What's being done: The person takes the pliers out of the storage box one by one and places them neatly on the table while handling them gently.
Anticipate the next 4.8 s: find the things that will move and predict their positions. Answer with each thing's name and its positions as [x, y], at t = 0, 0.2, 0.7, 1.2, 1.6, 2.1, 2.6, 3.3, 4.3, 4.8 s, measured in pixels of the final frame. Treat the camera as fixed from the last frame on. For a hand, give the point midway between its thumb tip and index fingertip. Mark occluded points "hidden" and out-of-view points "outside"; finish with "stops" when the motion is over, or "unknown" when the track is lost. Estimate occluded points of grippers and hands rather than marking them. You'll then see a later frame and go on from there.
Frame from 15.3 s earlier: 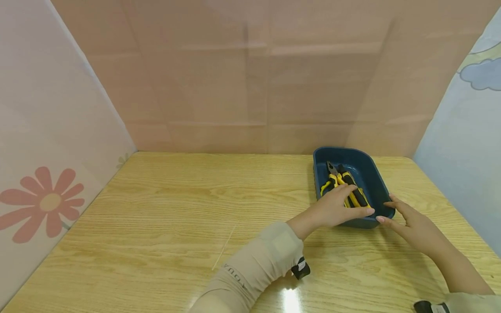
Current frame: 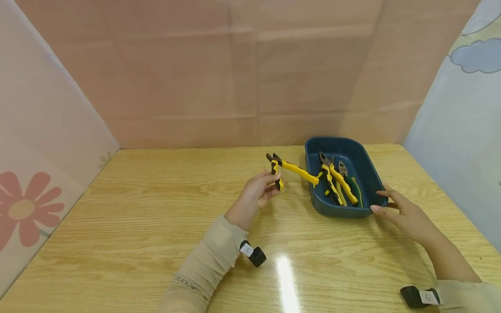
yellow and black pliers: [284, 168] [284, 169] [281, 171] [278, 173] [278, 175] [278, 178] [279, 179] [282, 181] stops
left hand: [285, 175] [284, 175] [282, 177] [279, 180] [279, 182] [277, 184] [279, 186] [282, 190] stops

